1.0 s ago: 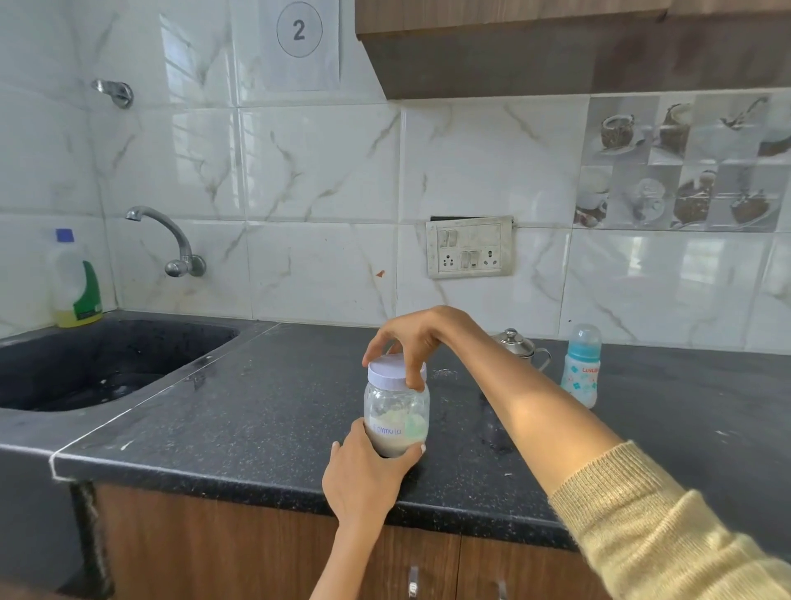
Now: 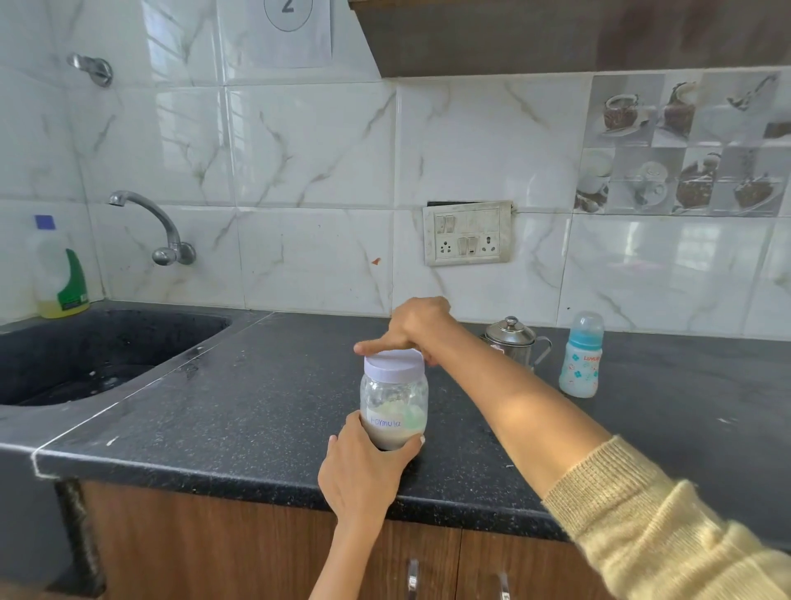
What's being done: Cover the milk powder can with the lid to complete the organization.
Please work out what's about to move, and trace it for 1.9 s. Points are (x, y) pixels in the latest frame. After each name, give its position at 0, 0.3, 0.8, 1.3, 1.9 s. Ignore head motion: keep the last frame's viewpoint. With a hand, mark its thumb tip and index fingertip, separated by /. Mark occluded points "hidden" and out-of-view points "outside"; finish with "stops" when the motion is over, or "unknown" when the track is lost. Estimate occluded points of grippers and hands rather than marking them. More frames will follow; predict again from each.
left hand: (422, 431)/(373, 418) (422, 430)/(372, 415) (420, 429)/(372, 417) (422, 444)/(372, 420) (366, 393)/(379, 384)
right hand: (349, 346)/(413, 349) (373, 375)/(393, 342) (376, 383)/(398, 356) (393, 400)/(412, 372) (408, 415)/(417, 392)

